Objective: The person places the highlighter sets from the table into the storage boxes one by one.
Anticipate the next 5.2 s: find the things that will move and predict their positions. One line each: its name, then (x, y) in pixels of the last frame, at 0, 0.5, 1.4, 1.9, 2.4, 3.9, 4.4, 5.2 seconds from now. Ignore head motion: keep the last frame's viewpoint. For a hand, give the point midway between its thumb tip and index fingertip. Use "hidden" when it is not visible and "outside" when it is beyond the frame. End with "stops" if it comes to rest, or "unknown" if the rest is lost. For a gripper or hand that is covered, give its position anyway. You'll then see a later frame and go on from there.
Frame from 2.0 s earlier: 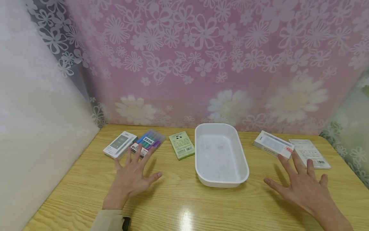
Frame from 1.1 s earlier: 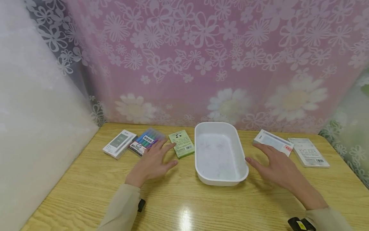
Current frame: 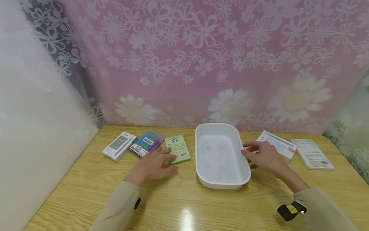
green panda-print box: (178, 149) (171, 157) (171, 154) (168, 146) (176, 142) (214, 152) (222, 159) (225, 168)
left hand: (181, 162) (176, 157) (178, 157) (176, 149) (182, 145) (219, 159) (226, 166) (231, 173)

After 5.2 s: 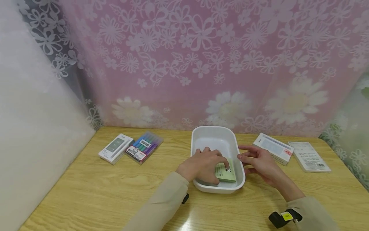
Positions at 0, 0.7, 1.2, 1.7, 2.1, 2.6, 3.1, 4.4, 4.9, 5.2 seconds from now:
left hand: (228, 175) (228, 166) (221, 152) (206, 150) (193, 149) (174, 145) (164, 144) stops

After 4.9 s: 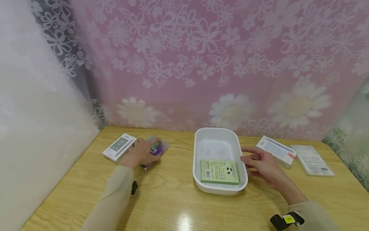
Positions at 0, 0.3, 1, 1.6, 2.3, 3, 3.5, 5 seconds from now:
clear pack of colored highlighters: (153, 149) (155, 147) (163, 140) (175, 139) (191, 139) (203, 141) (210, 139) (221, 146)
left hand: (165, 149) (166, 146) (173, 143) (185, 144) (199, 146) (205, 149) (214, 147) (226, 154)

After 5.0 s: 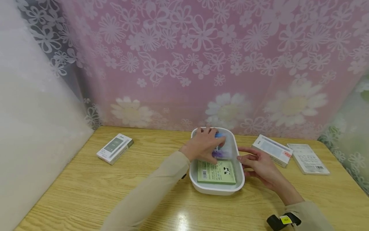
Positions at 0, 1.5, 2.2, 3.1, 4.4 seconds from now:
clear pack of colored highlighters: (218, 146) (216, 153) (215, 152) (212, 152) (212, 152)
left hand: (222, 154) (220, 159) (222, 159) (217, 155) (178, 146)

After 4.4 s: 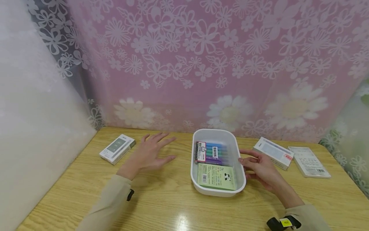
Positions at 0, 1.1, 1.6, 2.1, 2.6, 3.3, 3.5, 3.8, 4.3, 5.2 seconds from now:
white digital thermometer box: (118, 148) (118, 148) (121, 145) (123, 143) (126, 142) (144, 145) (151, 146) (163, 147) (185, 149) (207, 151)
left hand: (180, 147) (144, 140) (137, 143) (138, 145) (141, 146) (157, 149) (163, 152) (174, 153) (193, 158) (215, 163)

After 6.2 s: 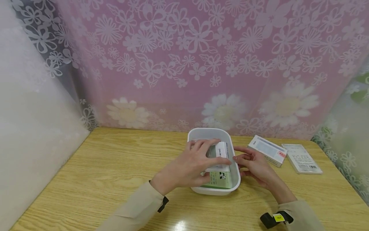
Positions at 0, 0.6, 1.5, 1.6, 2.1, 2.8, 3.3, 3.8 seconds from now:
white digital thermometer box: (215, 158) (216, 162) (214, 168) (214, 168) (214, 170) (211, 170) stops
left hand: (222, 167) (223, 171) (224, 174) (224, 175) (223, 176) (217, 175) (216, 167) (192, 148)

